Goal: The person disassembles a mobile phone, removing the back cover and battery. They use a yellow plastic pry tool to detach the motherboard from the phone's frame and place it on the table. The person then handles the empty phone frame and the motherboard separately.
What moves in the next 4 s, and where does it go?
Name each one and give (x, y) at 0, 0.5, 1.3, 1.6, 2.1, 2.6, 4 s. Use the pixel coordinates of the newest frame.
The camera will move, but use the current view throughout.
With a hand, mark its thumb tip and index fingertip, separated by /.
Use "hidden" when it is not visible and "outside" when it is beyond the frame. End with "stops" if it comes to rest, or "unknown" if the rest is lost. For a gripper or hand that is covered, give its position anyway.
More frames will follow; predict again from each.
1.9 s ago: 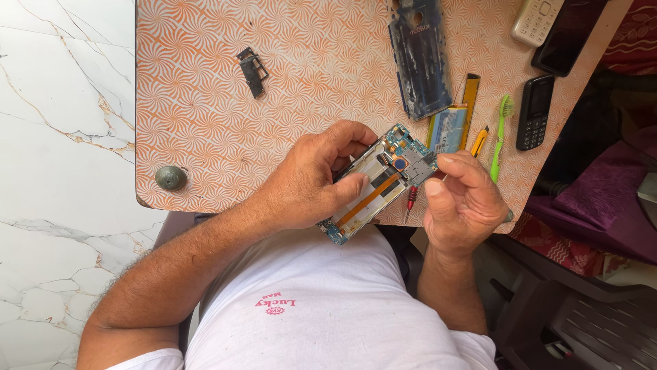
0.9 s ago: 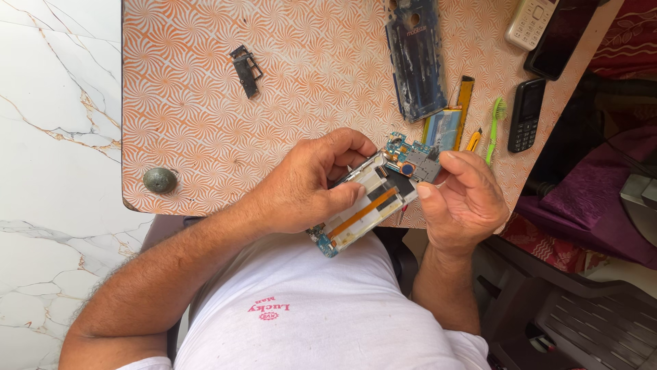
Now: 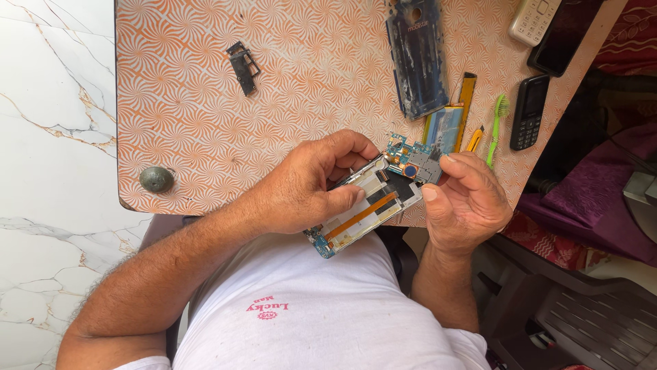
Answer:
open smartphone frame with orange ribbon cable: (361, 206) (369, 194) (369, 189) (371, 188) (372, 187) (372, 185) (365, 178)
blue phone motherboard: (414, 160) (419, 166) (423, 171) (417, 168) (420, 173) (425, 180) (415, 189)
right hand: (425, 186)/(451, 163) (430, 187)/(456, 169) (439, 186)/(478, 164) (431, 194)/(468, 157) (439, 188)/(456, 167) (440, 193)/(457, 174) (433, 215)/(455, 192)

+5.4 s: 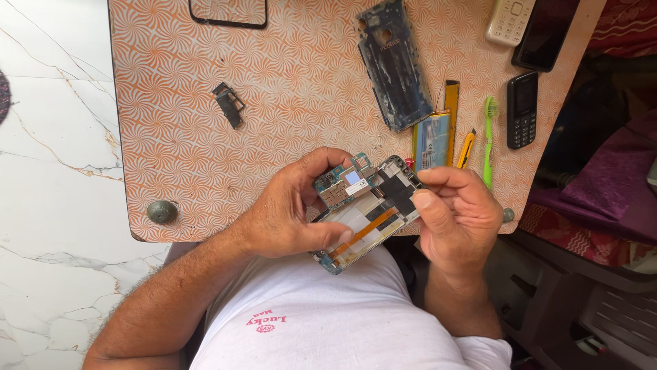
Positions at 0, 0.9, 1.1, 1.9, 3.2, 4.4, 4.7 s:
open smartphone frame with orange ribbon cable: (366, 215) (375, 223) (374, 226) (374, 230) (363, 211) (362, 194) (351, 196)
blue phone motherboard: (345, 182) (346, 181) (346, 179) (351, 176) (339, 167) (328, 158) (319, 169)
left hand: (346, 235)/(356, 174) (332, 184)/(340, 188) (329, 172)/(340, 182) (328, 165)/(343, 178) (341, 201)/(350, 160) (326, 227)/(354, 161) (314, 242)/(357, 163)
right hand: (422, 195)/(428, 171) (431, 203)/(434, 184) (430, 204)/(432, 188) (433, 200)/(431, 185) (425, 179)/(425, 159) (380, 179)/(413, 151) (310, 203)/(302, 148)

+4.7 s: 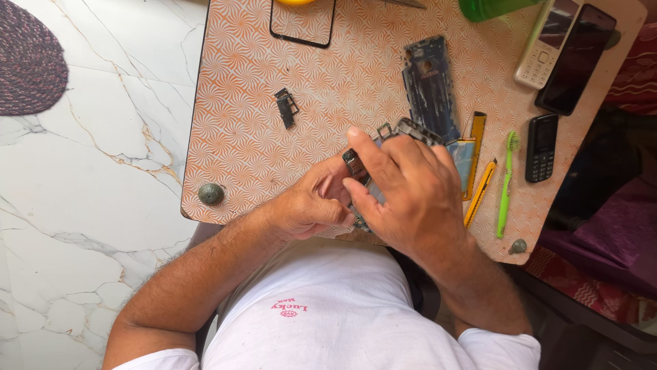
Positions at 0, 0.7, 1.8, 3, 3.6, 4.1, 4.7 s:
open smartphone frame with orange ribbon cable: (382, 185) (378, 175) (375, 180) (368, 200) (365, 207) stops
blue phone motherboard: (359, 156) (394, 152) (409, 163) (397, 169) (393, 179) stops
left hand: (347, 221)/(388, 159) (348, 215)/(385, 140) (356, 189)/(375, 152) (368, 187)/(383, 167) (367, 176)/(378, 175) stops
right hand: (347, 186)/(354, 131) (396, 168)/(402, 153) (423, 174)/(431, 146) (376, 194)/(378, 173) (382, 198)/(408, 171) (384, 197)/(413, 165) (389, 196)/(415, 170)

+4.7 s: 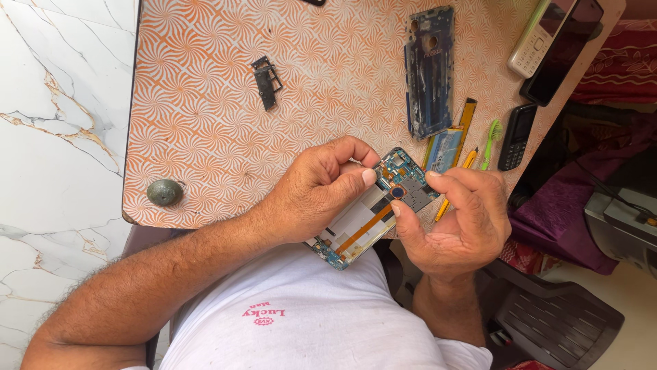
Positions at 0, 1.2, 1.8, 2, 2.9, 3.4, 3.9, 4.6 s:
open smartphone frame with orange ribbon cable: (368, 212) (368, 212) (369, 217) (367, 217) (353, 229) (351, 230) (351, 230) (362, 226)
blue phone motherboard: (404, 182) (397, 178) (395, 186) (394, 185) (387, 192) (386, 193) (385, 193) (399, 200)
left hand: (370, 175)/(382, 174) (372, 190)/(381, 181) (375, 193)/(379, 185) (377, 195)/(377, 190) (370, 196)/(371, 192) (372, 197)/(371, 192) (372, 197)/(374, 192) (373, 189)/(377, 188)
right hand: (394, 201)/(433, 178) (383, 191)/(385, 174) (389, 188)/(396, 180) (388, 187)/(396, 180) (381, 195)/(388, 189) (380, 196)/(387, 191) (382, 193)/(389, 188) (401, 226)/(428, 190)

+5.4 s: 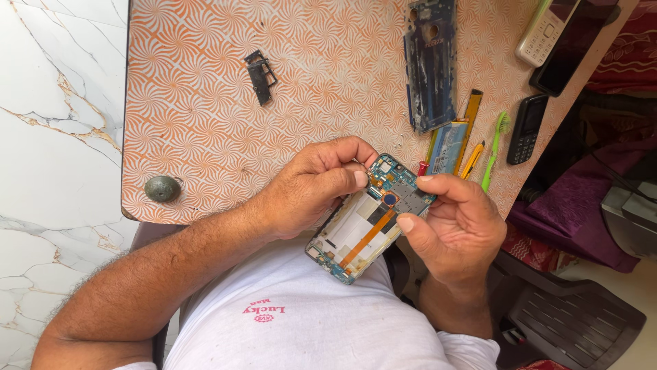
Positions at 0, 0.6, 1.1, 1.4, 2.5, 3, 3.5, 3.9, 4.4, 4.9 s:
open smartphone frame with orange ribbon cable: (370, 220) (384, 218) (379, 232) (388, 218) (402, 238) (395, 229) (382, 220) stops
blue phone motherboard: (398, 187) (405, 183) (404, 188) (407, 179) (406, 190) (402, 180) (392, 174) stops
left hand: (364, 175)/(380, 174) (370, 184)/(387, 180) (371, 180)/(387, 180) (373, 179)/(387, 173) (373, 217)/(386, 196) (369, 195)/(379, 178) (359, 193)/(365, 178) (365, 185)/(368, 174) (367, 180)/(371, 172) (370, 176)/(376, 170)
right hand: (404, 217)/(426, 178) (418, 206)/(431, 168) (417, 215)/(432, 174) (410, 199)/(433, 157) (409, 204)/(403, 160) (407, 196)/(402, 161) (375, 192)/(392, 158) (375, 191)/(392, 159) (375, 195)/(393, 158) (377, 201)/(396, 161)

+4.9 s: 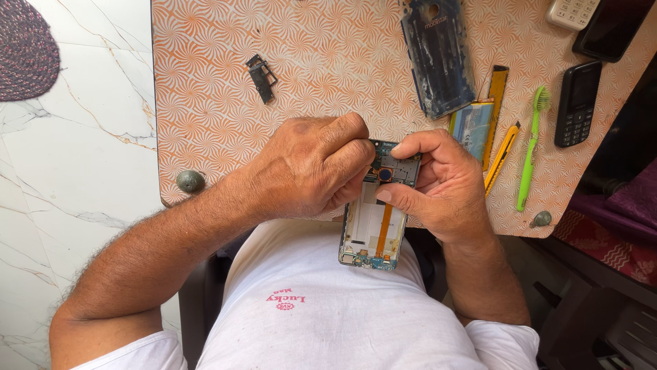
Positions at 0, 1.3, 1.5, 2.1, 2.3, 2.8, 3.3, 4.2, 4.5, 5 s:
open smartphone frame with orange ribbon cable: (379, 208) (370, 198) (365, 202) (362, 207) (360, 210) (356, 216) (363, 206) (374, 199) (378, 203) (382, 208)
blue phone motherboard: (393, 163) (403, 164) (398, 164) (392, 171) (391, 171) (390, 177) (400, 170) (410, 165) (415, 167) (419, 169)
left hand: (365, 166)/(364, 158) (372, 171)/(391, 166) (370, 171)/(383, 174) (369, 188)/(396, 171) (370, 190)/(394, 177) (367, 205)/(400, 187) (360, 202)/(404, 161) (369, 207)/(401, 150) (369, 223)/(403, 150) (375, 237)/(405, 153)
right hand: (382, 193)/(398, 151) (392, 196)/(420, 160) (401, 192)/(421, 156) (396, 181)/(392, 162) (389, 183)/(380, 176) (402, 192)/(391, 177) (386, 197)/(397, 169) (402, 185)/(426, 147) (409, 187)/(432, 147) (413, 190)/(435, 146)

